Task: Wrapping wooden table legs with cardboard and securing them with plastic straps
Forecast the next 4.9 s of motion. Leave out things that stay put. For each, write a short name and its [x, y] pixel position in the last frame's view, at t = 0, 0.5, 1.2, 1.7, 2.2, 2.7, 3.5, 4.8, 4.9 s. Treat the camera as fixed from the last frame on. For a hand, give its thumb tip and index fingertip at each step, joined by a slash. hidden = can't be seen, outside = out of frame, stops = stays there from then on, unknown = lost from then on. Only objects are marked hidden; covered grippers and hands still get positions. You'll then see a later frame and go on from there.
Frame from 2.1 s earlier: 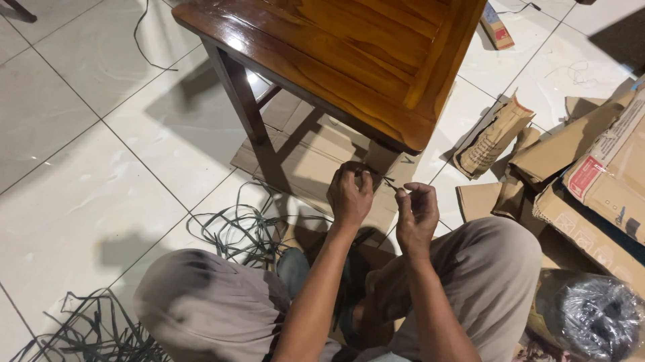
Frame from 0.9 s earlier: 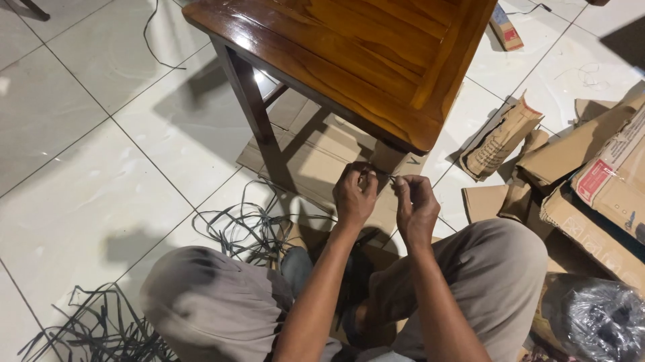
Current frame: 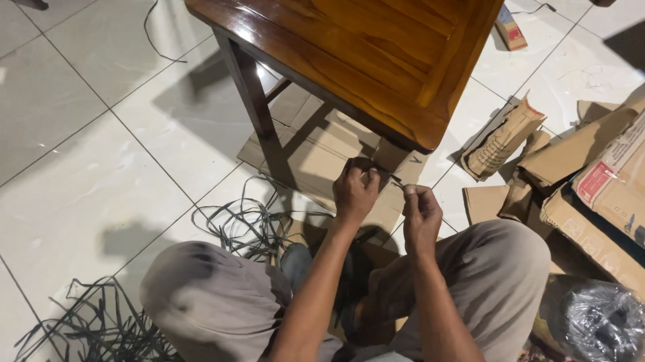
thin black plastic strap: hidden hidden hidden [223, 256] [219, 260] [212, 235] [241, 231] [310, 219] [309, 220]
left hand: [372, 170]/[371, 169] [331, 200]/[330, 196] [264, 248]/[259, 245] [237, 268]/[229, 265] [221, 265]/[222, 266] [202, 234]/[195, 233] [194, 229]/[191, 230] [306, 214]/[303, 213] [310, 215]/[306, 215]
right hand: [409, 189]/[403, 195] [361, 199]/[353, 206] [295, 242]/[303, 241] [283, 245]/[285, 249] [281, 246]/[282, 250] [278, 244]/[280, 249] [271, 226]/[275, 230] [316, 222]/[317, 225] [313, 222]/[315, 224]

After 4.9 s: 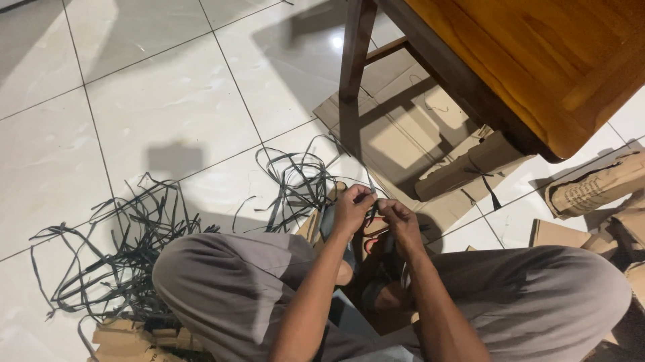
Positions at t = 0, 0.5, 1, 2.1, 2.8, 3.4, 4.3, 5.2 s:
thin black plastic strap: [374, 201] [373, 200] [377, 201] [376, 194] [375, 186] [441, 201] [446, 196] [448, 203]
left hand: [376, 197]/[371, 196] [375, 200]/[371, 197] [377, 203]/[374, 201] [352, 186]/[355, 187] [340, 191]/[342, 192] [421, 204]/[418, 183] [440, 177]/[455, 164] [440, 191]/[442, 197]
right hand: [379, 204]/[379, 207] [375, 206]/[376, 210] [381, 203]/[380, 209] [399, 210]/[394, 218] [414, 205]/[415, 208] [483, 199]/[485, 193] [470, 187]/[464, 180] [466, 197]/[458, 202]

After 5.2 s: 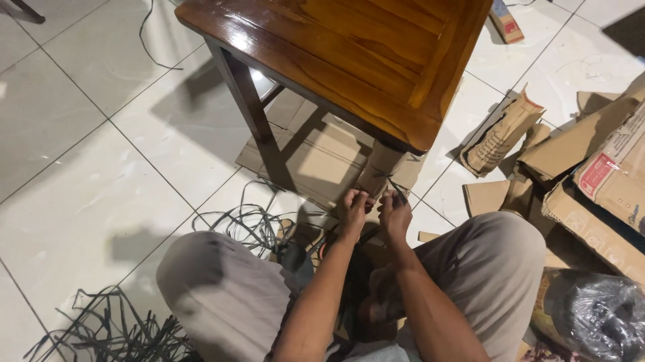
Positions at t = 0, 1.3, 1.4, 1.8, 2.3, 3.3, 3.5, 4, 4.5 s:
left hand: [364, 194]/[368, 198] [373, 197]/[374, 199] [374, 198]/[373, 202] [376, 202]/[373, 204] [368, 203]/[371, 207] [365, 209]/[366, 202] [370, 207]/[369, 205] [372, 205]/[372, 205] [374, 200]/[374, 203]
right hand: [387, 192]/[383, 198] [369, 213]/[372, 213] [369, 215]/[371, 215] [367, 221]/[369, 219] [367, 198]/[370, 197] [372, 206]/[377, 204] [378, 209]/[380, 209] [380, 224]/[380, 209] [385, 227]/[382, 211]

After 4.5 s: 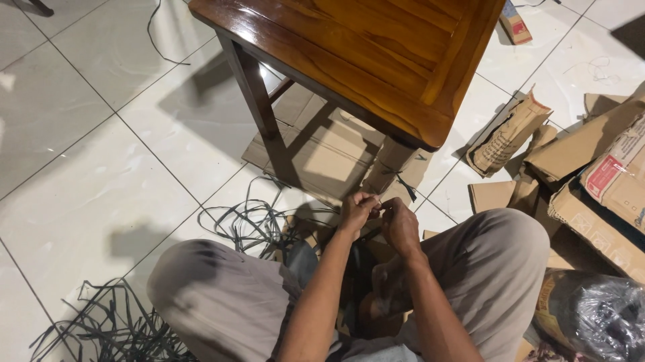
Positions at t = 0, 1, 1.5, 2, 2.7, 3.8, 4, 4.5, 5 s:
left hand: [376, 197]/[376, 200] [368, 211]/[375, 202] [373, 204]/[374, 201] [370, 201]/[372, 198] [373, 197]/[374, 198] [374, 196]/[371, 193] [374, 193]/[368, 191] [373, 194]/[367, 193] [374, 202]/[375, 196]
right hand: [388, 224]/[385, 208] [377, 199]/[381, 199] [381, 210]/[382, 196] [381, 218]/[381, 198] [381, 204]/[380, 201] [381, 200]/[378, 196] stops

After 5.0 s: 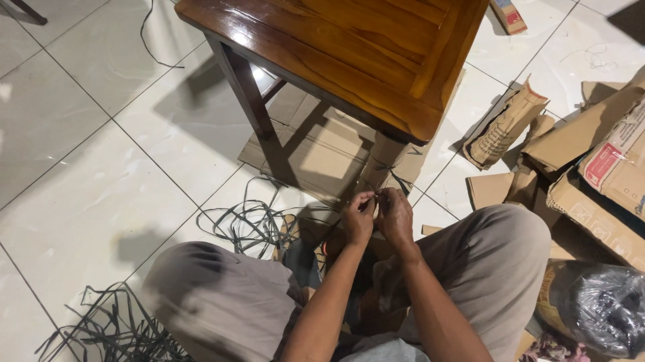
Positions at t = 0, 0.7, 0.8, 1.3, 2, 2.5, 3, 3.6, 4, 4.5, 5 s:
right hand: [381, 198]/[378, 195] [391, 189]/[392, 188] [391, 189]/[392, 189] [387, 194]/[389, 200] [389, 190]/[390, 192] [386, 194]/[386, 202] [381, 193]/[380, 192] [381, 195]/[383, 191] [383, 193]/[382, 191] [383, 197]/[382, 191] [383, 192]/[389, 192]

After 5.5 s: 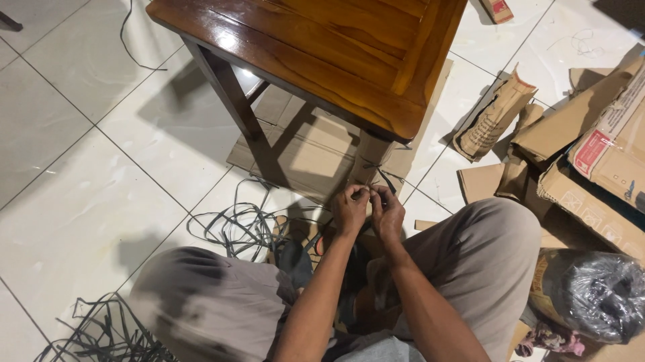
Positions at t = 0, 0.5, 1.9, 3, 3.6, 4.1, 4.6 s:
right hand: [372, 192]/[371, 189] [373, 190]/[370, 188] [372, 191]/[373, 190] [383, 190]/[389, 191] [375, 194]/[379, 192] [373, 197]/[379, 195] [373, 202]/[370, 206]

